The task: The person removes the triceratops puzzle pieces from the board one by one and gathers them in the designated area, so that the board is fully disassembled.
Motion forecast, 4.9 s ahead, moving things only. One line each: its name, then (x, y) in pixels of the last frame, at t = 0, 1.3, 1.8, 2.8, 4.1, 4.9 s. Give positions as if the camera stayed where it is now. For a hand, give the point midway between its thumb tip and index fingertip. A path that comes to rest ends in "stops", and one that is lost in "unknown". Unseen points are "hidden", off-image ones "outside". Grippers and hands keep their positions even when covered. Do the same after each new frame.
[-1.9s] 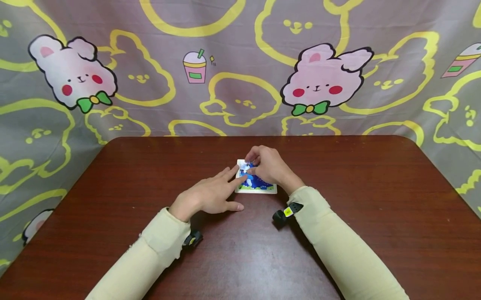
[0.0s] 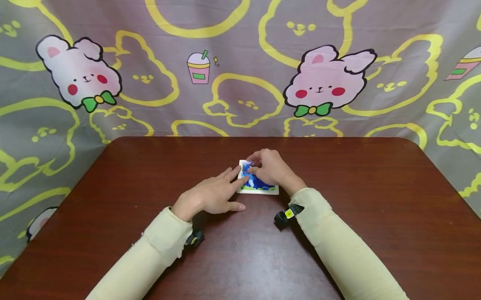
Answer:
blue puzzle corner piece with sky and dinosaur face: (247, 167) (248, 166) (255, 159) (287, 159) (286, 165) (286, 166)
right hand: (247, 166) (248, 164) (255, 159) (289, 159) (288, 165) (286, 161)

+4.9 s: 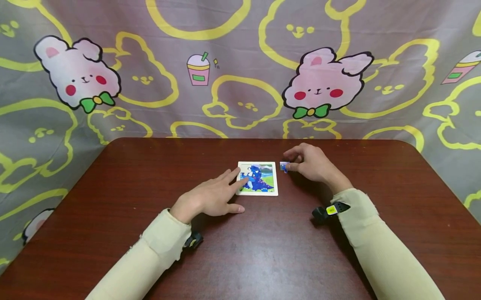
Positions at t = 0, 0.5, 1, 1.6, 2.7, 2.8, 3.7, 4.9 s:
right hand: (285, 162) (272, 162) (261, 165) (257, 171) stops

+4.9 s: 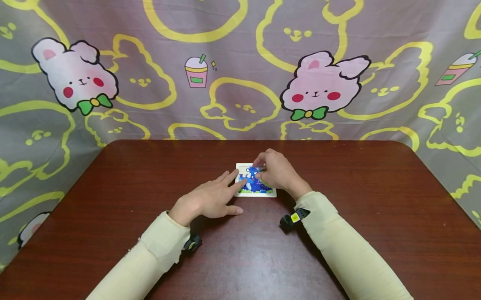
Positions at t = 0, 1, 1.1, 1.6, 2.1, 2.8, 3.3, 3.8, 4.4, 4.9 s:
blue puzzle edge piece with dinosaur frill: (254, 170) (254, 169) (254, 169) (253, 169) (254, 169) (254, 169) (254, 169) (255, 167) (269, 158) (283, 158)
right hand: (254, 172) (255, 171) (255, 171) (255, 171) (254, 171) (254, 172) (254, 171) (256, 168) (270, 159) (284, 158)

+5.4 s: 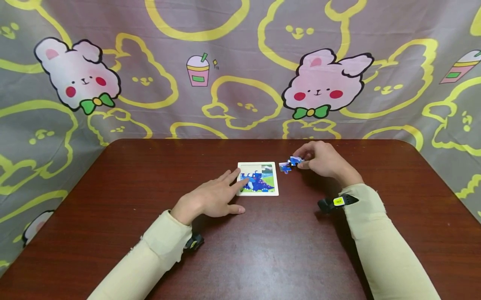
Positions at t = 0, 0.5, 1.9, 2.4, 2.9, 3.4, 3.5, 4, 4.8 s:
right hand: (297, 162) (300, 166) (271, 166) (267, 171) stops

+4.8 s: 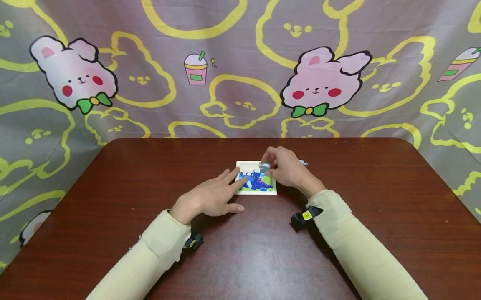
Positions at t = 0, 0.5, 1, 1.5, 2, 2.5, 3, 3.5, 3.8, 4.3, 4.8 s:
puzzle corner piece with gray-green mountain: (265, 167) (265, 167) (265, 168) (266, 167) (277, 158) (301, 157) (315, 161) stops
right hand: (264, 168) (263, 169) (263, 170) (266, 167) (277, 157) (302, 157) (315, 160) (316, 164) (316, 163) (301, 156) (269, 165)

